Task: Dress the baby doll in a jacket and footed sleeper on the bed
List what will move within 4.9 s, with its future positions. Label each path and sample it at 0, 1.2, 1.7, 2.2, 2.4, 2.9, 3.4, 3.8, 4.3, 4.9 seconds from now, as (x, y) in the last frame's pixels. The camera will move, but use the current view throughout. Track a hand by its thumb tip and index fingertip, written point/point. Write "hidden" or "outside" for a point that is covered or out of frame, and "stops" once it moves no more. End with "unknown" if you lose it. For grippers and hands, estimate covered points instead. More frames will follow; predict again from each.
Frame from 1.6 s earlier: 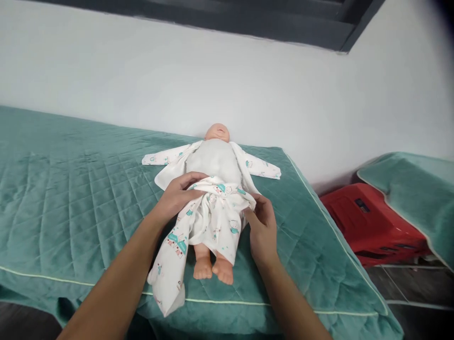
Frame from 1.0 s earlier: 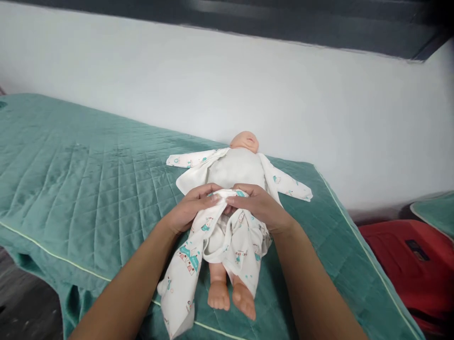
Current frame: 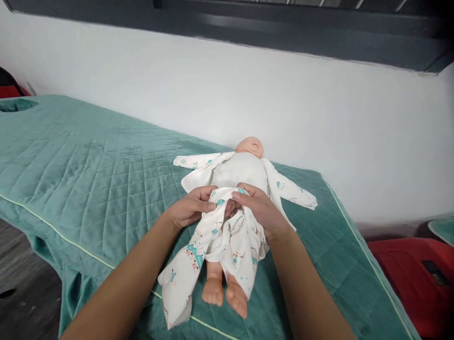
white printed baby pants: (220, 238) (228, 237) (224, 242) (228, 240) (232, 242) (229, 263) (237, 288) (226, 286) (231, 281) (218, 265)
left hand: (217, 207)/(223, 202) (226, 216)/(225, 212) (220, 196)/(222, 197) unknown
right hand: (231, 193)/(233, 201) (236, 191)/(234, 190) (219, 218)/(208, 199) (229, 201)/(220, 193) (228, 199)/(220, 194) (221, 224)/(221, 216) (229, 238)/(223, 233) (223, 250)/(231, 241) (225, 244)/(228, 237) (223, 241)/(218, 228)

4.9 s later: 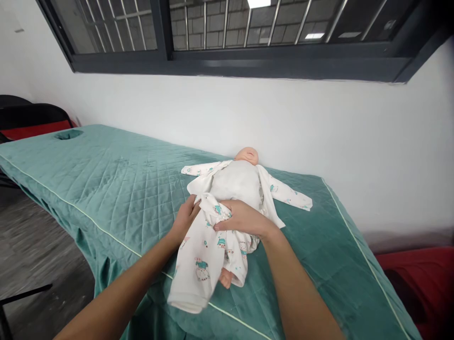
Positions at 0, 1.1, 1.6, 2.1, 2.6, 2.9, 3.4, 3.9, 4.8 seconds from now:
white printed baby pants: (211, 247) (220, 225) (219, 224) (224, 227) (227, 220) (226, 217) (224, 211) (227, 216) (228, 222)
left hand: (204, 200)/(204, 205) (209, 190)/(209, 188) (208, 189)/(208, 187) (208, 191)/(209, 189) (226, 168)/(231, 178) (238, 188)/(236, 194) (222, 172)/(217, 177) (219, 170)/(216, 174) (208, 191)/(212, 189)
right hand: (215, 227)/(211, 218) (232, 198)/(232, 199) (232, 199)/(233, 200) (241, 192)/(238, 196) (248, 184)/(250, 187) (245, 184)/(247, 189) (256, 182)/(258, 186) (262, 183)/(268, 186) (259, 189)/(263, 196)

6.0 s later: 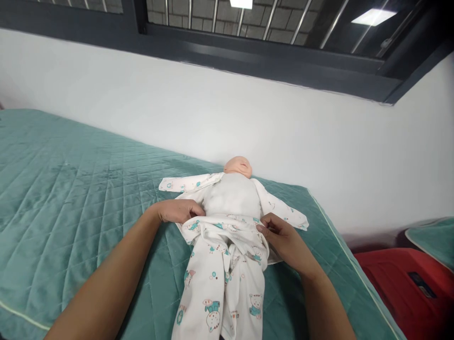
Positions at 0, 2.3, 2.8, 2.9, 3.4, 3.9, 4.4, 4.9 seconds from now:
white printed baby pants: (226, 269) (227, 259) (227, 257) (228, 257) (226, 261) stops
left hand: (194, 226)/(199, 228) (210, 209)/(219, 203) (209, 205)/(211, 208) (207, 205)/(208, 206) (208, 199)/(207, 198) (204, 183)/(205, 176) (195, 169)/(195, 171) (196, 176)/(199, 172)
right hand: (257, 223)/(265, 231) (254, 217)/(254, 213) (253, 219)/(256, 215) (254, 218)/(257, 215) (260, 219)/(262, 215) (266, 216)/(265, 210) (278, 210)/(277, 209) (265, 216)/(263, 213)

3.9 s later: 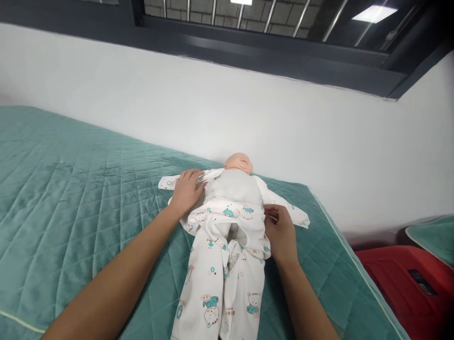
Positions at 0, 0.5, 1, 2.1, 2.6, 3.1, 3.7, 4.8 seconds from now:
left hand: (203, 181)/(205, 174) (194, 167)/(195, 169) (195, 173)/(198, 169) (197, 190)/(205, 172) (198, 194)/(211, 178) (200, 195)/(211, 183) (198, 232)/(210, 210) (179, 229)/(182, 237)
right hand: (267, 214)/(266, 208) (279, 207)/(278, 206) (265, 214)/(263, 211) (296, 218)/(295, 216) (267, 222)/(258, 216) (267, 223)/(261, 228) (253, 240)/(243, 237) (259, 267)/(255, 280)

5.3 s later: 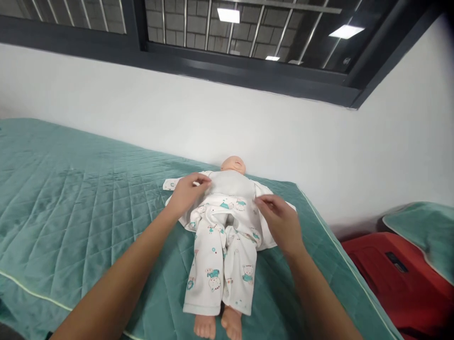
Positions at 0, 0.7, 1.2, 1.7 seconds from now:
left hand: (210, 185)/(210, 185) (225, 200)/(220, 202) (223, 183)/(218, 187) (212, 184)/(208, 193)
right hand: (257, 202)/(256, 204) (236, 207)/(240, 204) (243, 185)/(248, 196) (253, 185)/(258, 199)

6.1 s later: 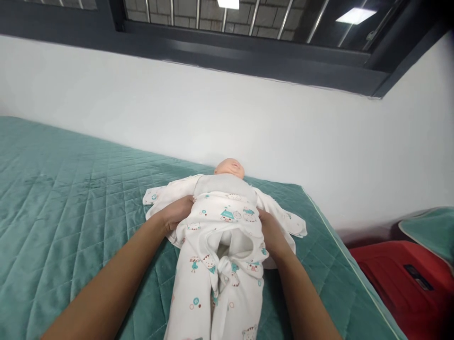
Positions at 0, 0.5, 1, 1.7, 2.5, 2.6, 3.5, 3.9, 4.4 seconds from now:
right hand: (243, 218)/(237, 216) (252, 216)/(242, 217) (252, 213)/(249, 211) (246, 208)/(247, 206) (242, 194)/(246, 204) (241, 192)/(246, 202) (241, 193)/(244, 203) (240, 189)/(244, 199) (242, 182)/(244, 186)

